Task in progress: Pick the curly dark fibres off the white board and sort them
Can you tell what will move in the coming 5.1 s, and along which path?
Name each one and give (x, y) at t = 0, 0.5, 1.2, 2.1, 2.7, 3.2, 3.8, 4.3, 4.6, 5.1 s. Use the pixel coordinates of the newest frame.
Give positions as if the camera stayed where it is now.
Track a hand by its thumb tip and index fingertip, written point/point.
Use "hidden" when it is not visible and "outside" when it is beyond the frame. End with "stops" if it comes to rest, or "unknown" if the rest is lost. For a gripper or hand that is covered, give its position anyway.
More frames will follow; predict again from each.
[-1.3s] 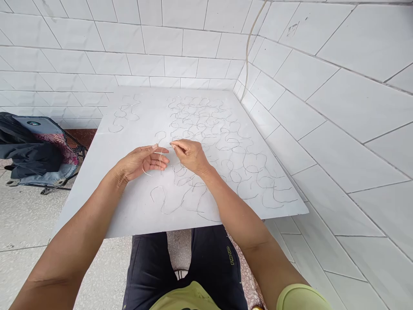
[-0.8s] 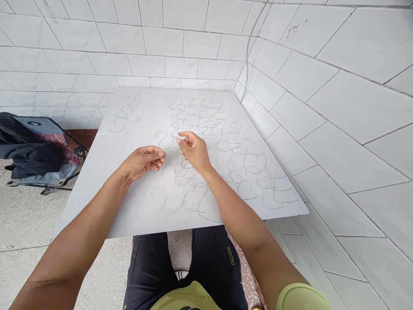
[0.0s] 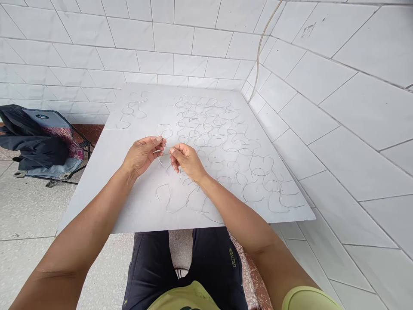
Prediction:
left hand: (163, 138)/(163, 144) (165, 141)/(165, 148) (158, 138)/(159, 145) (156, 138)/(156, 141) (156, 143)/(160, 140) (156, 139)/(156, 145) (156, 139)/(156, 143) (155, 142)/(155, 142) stops
right hand: (169, 148)/(171, 154) (174, 144)/(176, 151) (173, 145)/(175, 152) (172, 145)/(171, 155) (173, 146)/(172, 153) (171, 149)/(173, 157) (171, 151)/(171, 156) (171, 154)/(163, 155) stops

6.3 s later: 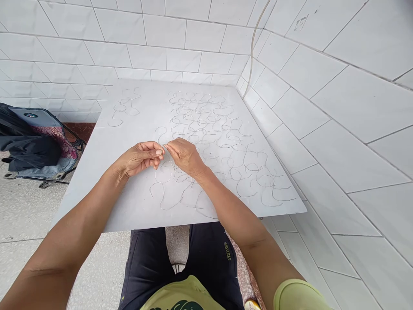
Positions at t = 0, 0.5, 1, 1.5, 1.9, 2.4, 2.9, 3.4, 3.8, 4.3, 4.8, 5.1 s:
curly dark fibre: (162, 157) (163, 157) (159, 154) (154, 159) (156, 161) (160, 159) (157, 161) (167, 149) stops
left hand: (162, 152)/(162, 153) (163, 150)/(162, 154) (150, 138)/(151, 142) (148, 135)/(151, 146) (159, 145)/(160, 154) (159, 141)/(161, 149) (148, 131)/(157, 141) (165, 149)/(163, 159) (164, 150)/(162, 160) (164, 152)/(161, 162) (166, 153)/(162, 162) (166, 150)/(162, 160)
right hand: (167, 145)/(169, 156) (170, 145)/(165, 155) (167, 139)/(168, 153) (160, 157)/(170, 166) (163, 151)/(158, 149) (166, 143)/(165, 147) (165, 150)/(168, 158) (173, 144)/(173, 150) (172, 144)/(173, 149) stops

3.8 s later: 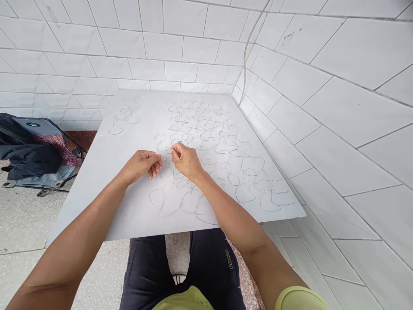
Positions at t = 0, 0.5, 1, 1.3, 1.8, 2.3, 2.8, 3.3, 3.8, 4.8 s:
curly dark fibre: (166, 155) (165, 156) (166, 156) (164, 155) (155, 138) (134, 131) (131, 133) stops
left hand: (163, 157)/(161, 167) (164, 159)/(161, 168) (165, 160)/(162, 169) (165, 157)/(162, 167) (137, 139)/(144, 152) (141, 142)/(146, 155) (141, 144)/(146, 156) (141, 145)/(144, 155) (140, 144)/(144, 155) (153, 145)/(155, 148)
right hand: (171, 151)/(172, 156) (168, 151)/(168, 156) (171, 149)/(170, 154) (169, 149)/(169, 156) (159, 132)/(161, 137) (140, 127)/(140, 128) (137, 127)/(139, 131) (175, 139)/(174, 141) (168, 145)/(166, 149) (182, 142)/(180, 148)

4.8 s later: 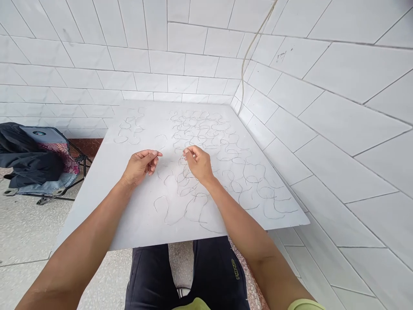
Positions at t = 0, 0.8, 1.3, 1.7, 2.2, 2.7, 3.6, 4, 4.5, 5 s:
curly dark fibre: (169, 145) (170, 164) (171, 164) (171, 165) (154, 165) (171, 169) (169, 169) stops
left hand: (159, 154)/(161, 157) (164, 158)/(165, 162) (168, 157)/(168, 161) (169, 163)/(168, 167) (152, 147)/(167, 155) (170, 164)/(173, 161) (167, 158)/(165, 164) (167, 158)/(166, 163) (168, 161)/(167, 166) (167, 158)/(168, 161)
right hand: (187, 151)/(184, 157) (182, 157)/(179, 162) (179, 161)/(176, 162) (180, 161)/(174, 157) (178, 164)/(174, 161) (175, 169)/(171, 170) (178, 158)/(174, 168) (173, 165)/(172, 171) (174, 163)/(174, 169) (175, 161)/(173, 167)

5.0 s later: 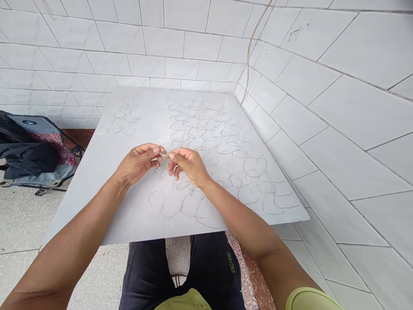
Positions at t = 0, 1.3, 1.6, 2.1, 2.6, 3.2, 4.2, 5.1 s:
curly dark fibre: (161, 163) (159, 183) (157, 180) (158, 176) (166, 166) (165, 168) (165, 165) (168, 165)
left hand: (160, 149)/(162, 153) (169, 175)/(166, 180) (169, 165)/(162, 174) (169, 164)/(163, 174) (170, 162)/(167, 173) (171, 161)/(168, 172) (157, 148)/(157, 157) (168, 155)/(163, 162)
right hand: (170, 154)/(167, 160) (175, 168)/(171, 170) (176, 161)/(177, 163) (178, 156)/(177, 159) (175, 154)/(180, 163) (173, 152)/(178, 164) (178, 148)/(175, 161) (173, 154)/(174, 165)

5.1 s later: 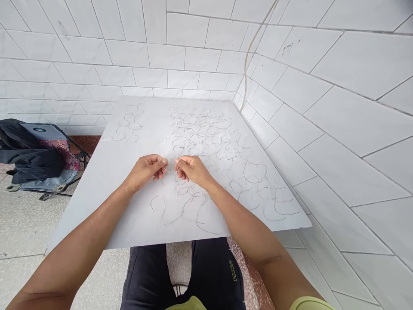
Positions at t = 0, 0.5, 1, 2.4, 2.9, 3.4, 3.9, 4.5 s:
curly dark fibre: (170, 171) (169, 165) (155, 139) (109, 151) stops
curly dark fibre: hidden hidden hidden hidden (170, 157) (169, 161) (177, 159) (173, 166)
left hand: (170, 161)/(165, 168) (160, 155)/(158, 166) (157, 159)/(153, 169) (158, 165)/(159, 167) (151, 157)/(152, 160) (153, 158)/(153, 162) (155, 157)/(154, 163) (172, 165)/(172, 167)
right hand: (175, 160)/(176, 171) (177, 158)/(179, 169) (158, 137)/(163, 145) (128, 140)/(131, 146) (171, 159)/(177, 162) (170, 162)/(175, 164) (182, 149)/(184, 150) (174, 152)/(178, 159)

